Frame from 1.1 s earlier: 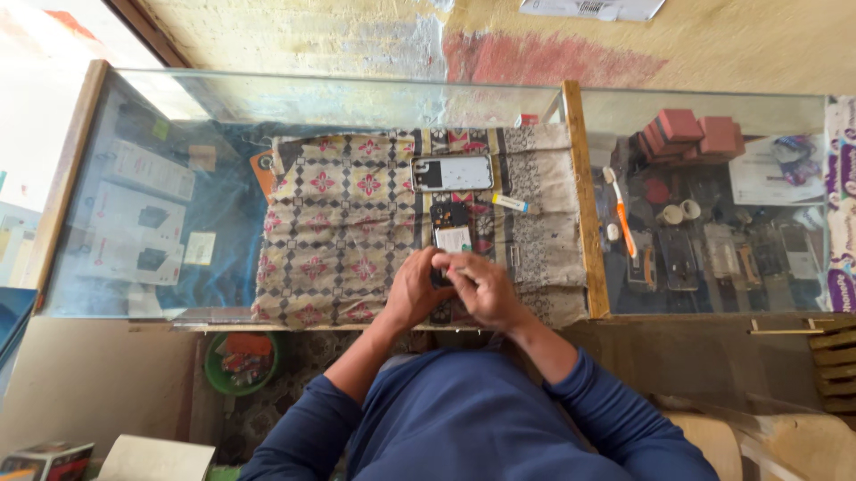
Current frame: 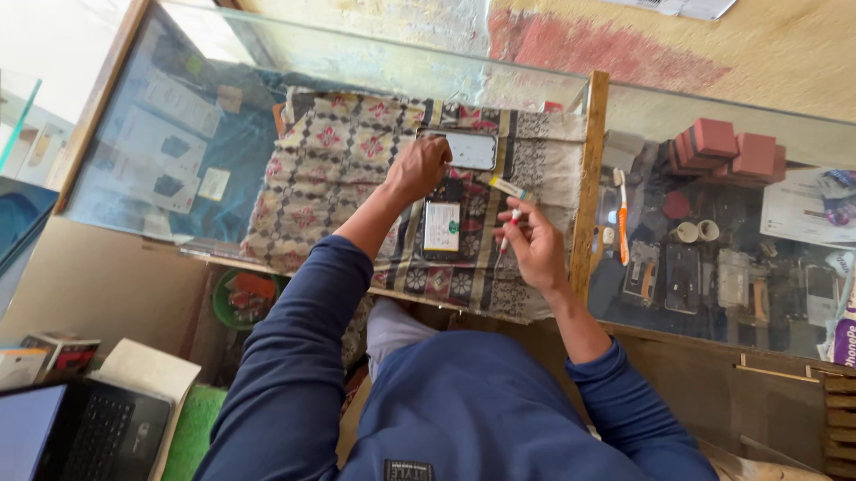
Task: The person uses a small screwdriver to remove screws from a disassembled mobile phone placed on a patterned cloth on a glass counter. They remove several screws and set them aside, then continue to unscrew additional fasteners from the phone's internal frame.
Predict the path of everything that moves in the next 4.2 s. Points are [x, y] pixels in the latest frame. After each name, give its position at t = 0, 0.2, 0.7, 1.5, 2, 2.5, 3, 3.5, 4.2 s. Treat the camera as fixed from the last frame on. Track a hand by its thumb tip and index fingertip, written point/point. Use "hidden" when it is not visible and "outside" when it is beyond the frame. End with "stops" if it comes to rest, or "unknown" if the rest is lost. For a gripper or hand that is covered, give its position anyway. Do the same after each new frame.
small red and white screwdriver: [510, 228] [506, 227] [489, 191] [469, 224] [468, 217] [467, 210] [501, 225] [509, 229] [482, 251]
black phone motherboard cover plate: [447, 191] [447, 191] [447, 191] [447, 191] [447, 191] [447, 191] [344, 213] [356, 208] [371, 202]
left hand: [450, 151]/[448, 155] [437, 163]/[434, 165] [448, 257]/[445, 230] [453, 254]/[444, 211] [450, 255]/[443, 211] [452, 256]/[442, 219] [361, 218]/[338, 194] [402, 219]/[391, 197] [450, 269]/[445, 254]
right hand: [508, 225]/[508, 201] [513, 215]/[516, 197] [487, 187]/[493, 176] [469, 228]/[470, 215] [463, 232]/[464, 207] [468, 214]/[463, 199] [498, 229]/[501, 219] [501, 232]/[509, 217] [485, 255]/[482, 248]

